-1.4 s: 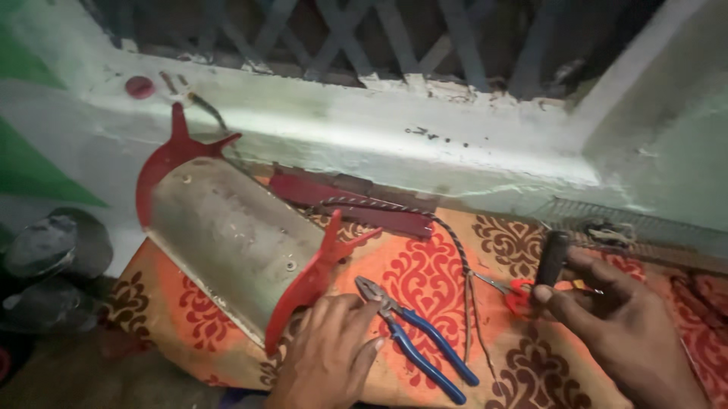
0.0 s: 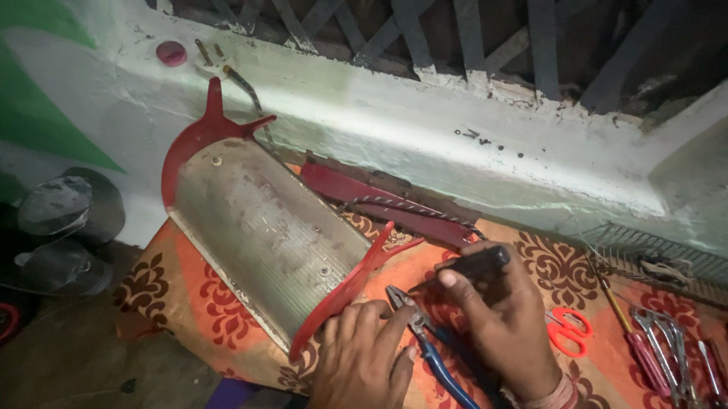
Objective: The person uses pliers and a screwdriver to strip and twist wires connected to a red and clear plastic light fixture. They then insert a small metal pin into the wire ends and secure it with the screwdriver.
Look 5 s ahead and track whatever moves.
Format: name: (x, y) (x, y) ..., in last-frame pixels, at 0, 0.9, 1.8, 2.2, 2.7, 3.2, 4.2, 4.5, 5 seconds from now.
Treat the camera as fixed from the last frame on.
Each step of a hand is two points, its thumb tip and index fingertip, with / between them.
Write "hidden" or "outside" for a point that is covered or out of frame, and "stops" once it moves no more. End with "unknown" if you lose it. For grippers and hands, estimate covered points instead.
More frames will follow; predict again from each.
black-handled screwdriver: (458, 270) (458, 276) (466, 284) (468, 285) (466, 287) (464, 288) (463, 287) (463, 288) (506, 299)
left hand: (414, 353)/(406, 303) (402, 337)/(401, 293) (396, 336)/(401, 300) (397, 342)/(401, 304) (394, 343)/(400, 305) (395, 343)/(400, 302) (393, 344)/(398, 303) (393, 344)/(397, 304) (393, 353)/(394, 309)
right hand: (451, 278)/(461, 260) (452, 287)/(454, 264) (463, 292)/(465, 271) (465, 293)/(468, 275) (462, 292)/(464, 277) (459, 296)/(460, 277) (460, 294)/(463, 276) (454, 291)/(456, 280) (502, 303)/(509, 287)

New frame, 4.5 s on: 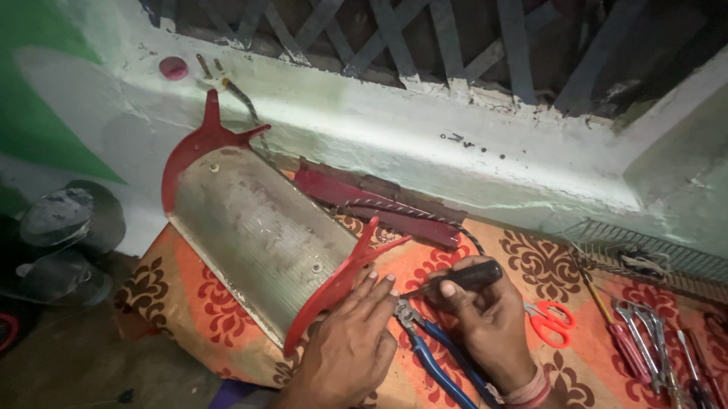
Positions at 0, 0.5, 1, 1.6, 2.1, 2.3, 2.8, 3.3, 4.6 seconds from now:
black-handled screwdriver: (453, 279) (491, 287) (470, 323) (450, 322) (455, 308) (456, 306) (458, 301) (470, 300) (459, 315)
left hand: (388, 333)/(391, 296) (386, 340)/(387, 299) (399, 349)/(394, 305) (400, 341)/(392, 300) (393, 329)/(392, 295) (390, 331)/(391, 297) (391, 333)/(392, 298) (390, 337)/(394, 301) (396, 317)/(388, 292)
right hand: (444, 283)/(447, 273) (487, 290)/(493, 275) (453, 319)/(469, 313) (436, 321)/(442, 307) (441, 310)/(445, 298) (441, 308)/(443, 295) (440, 305)/(442, 294) (450, 301)/(454, 290) (444, 317)/(450, 302)

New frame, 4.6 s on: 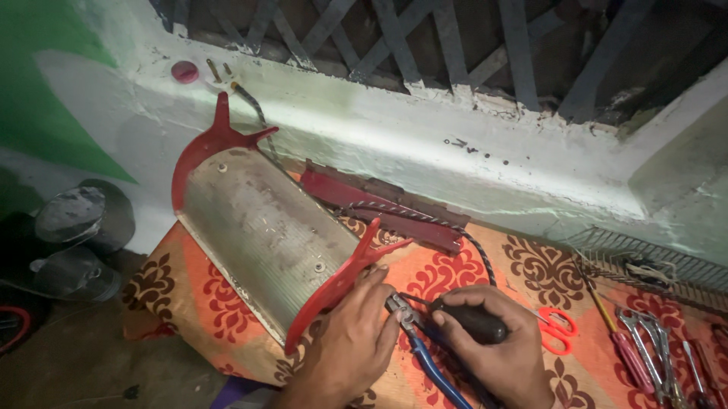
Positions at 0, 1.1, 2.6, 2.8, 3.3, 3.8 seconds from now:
black-handled screwdriver: (457, 316) (455, 316) (456, 313) (455, 313) (460, 312) (477, 305)
left hand: (395, 316)/(387, 291) (392, 335)/(392, 298) (387, 332)/(389, 301) (387, 332)/(389, 302) (389, 336)/(390, 302) (399, 325)/(394, 297)
right hand: (442, 318)/(449, 303) (442, 318)/(447, 304) (442, 317)/(447, 304) (442, 317)/(447, 305) (442, 314)/(448, 303) (465, 307)/(464, 296)

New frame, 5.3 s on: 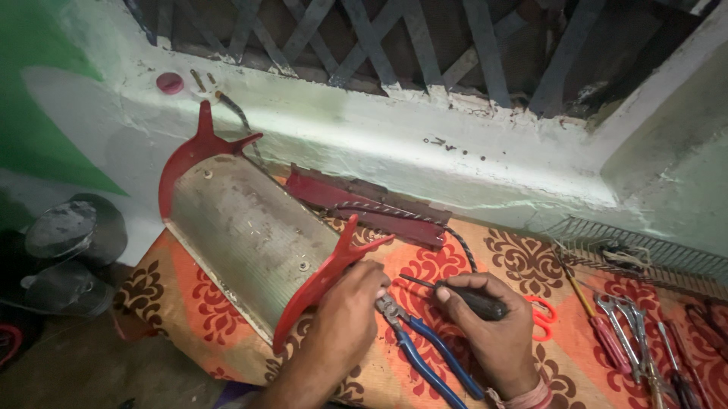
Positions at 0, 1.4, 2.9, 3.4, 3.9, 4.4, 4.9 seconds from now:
black-handled screwdriver: (460, 295) (458, 295) (424, 321) (421, 318) (428, 319) (423, 317) (418, 317)
left hand: (367, 295)/(383, 279) (383, 308)/(374, 282) (375, 317)/(377, 295) (374, 318)/(377, 294) stops
right hand: (446, 296)/(447, 285) (444, 297)/(446, 286) (410, 317)/(422, 308) (406, 319)/(419, 306) (415, 317)/(426, 305) (411, 316)/(422, 304) (405, 317)/(414, 304)

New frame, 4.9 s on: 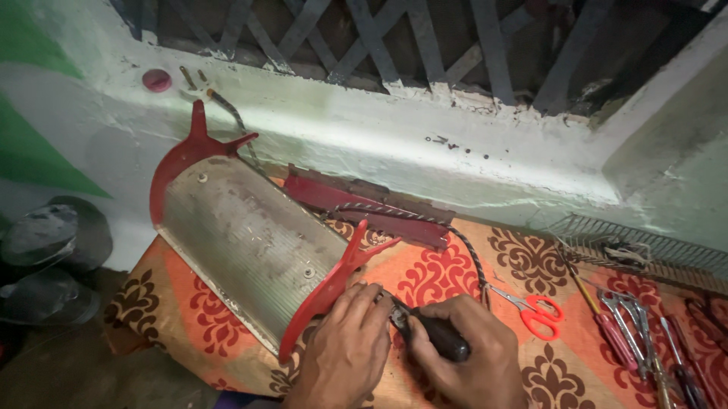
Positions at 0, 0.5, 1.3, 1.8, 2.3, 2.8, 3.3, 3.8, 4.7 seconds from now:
black-handled screwdriver: (430, 327) (433, 326) (457, 315) (470, 325) (486, 330) (584, 321) (596, 327) (608, 335) (608, 335)
left hand: (385, 329)/(383, 296) (383, 329)/(382, 297) (390, 330)/(387, 302) (381, 311)/(388, 293) (378, 312)/(391, 307) (380, 319)/(381, 314) (393, 306)/(400, 308) (415, 323)/(417, 317) (423, 340)/(431, 329)
right hand: (416, 327)/(425, 313) (419, 324)/(430, 313) (438, 309)/(447, 298) (453, 322)/(460, 310) (468, 327)/(473, 315) (565, 321)/(569, 306) (583, 323)/(598, 312) (436, 343)/(430, 331) (443, 340)/(433, 342)

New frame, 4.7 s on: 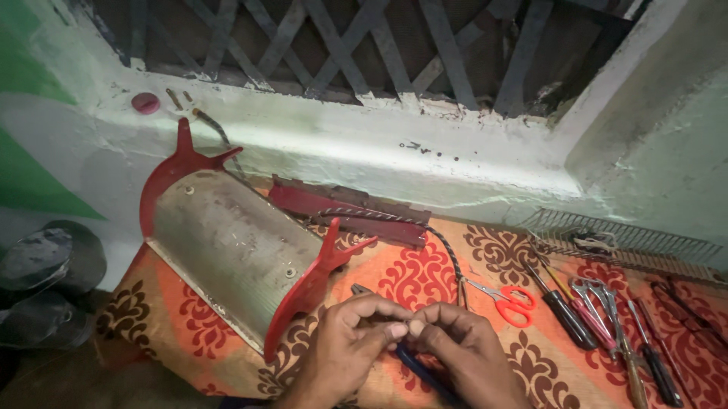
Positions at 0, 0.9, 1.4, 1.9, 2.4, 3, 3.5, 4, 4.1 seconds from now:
blue-handled pliers: (407, 352) (407, 352) (398, 331) (388, 312) (379, 303) stops
small metal pin: (408, 326) (450, 337) (470, 342) (494, 333) (475, 334) (455, 342) (430, 334) (399, 333) (396, 332)
left hand: (401, 328)/(408, 318) (409, 399)/(425, 377) (422, 398)/(429, 381) (381, 392)/(395, 371) (406, 351)/(413, 337) (450, 346)/(445, 326) (424, 343)/(428, 333) (392, 340)/(397, 327) (391, 340)/(396, 326)
right hand: (421, 329)/(412, 331) (460, 353)/(460, 344) (482, 341)/(481, 336) (505, 340)/(503, 335) (488, 346)/(484, 338) (472, 350)/(459, 335) (503, 335)/(498, 320) (472, 389)/(455, 371) (469, 387)/(457, 372)

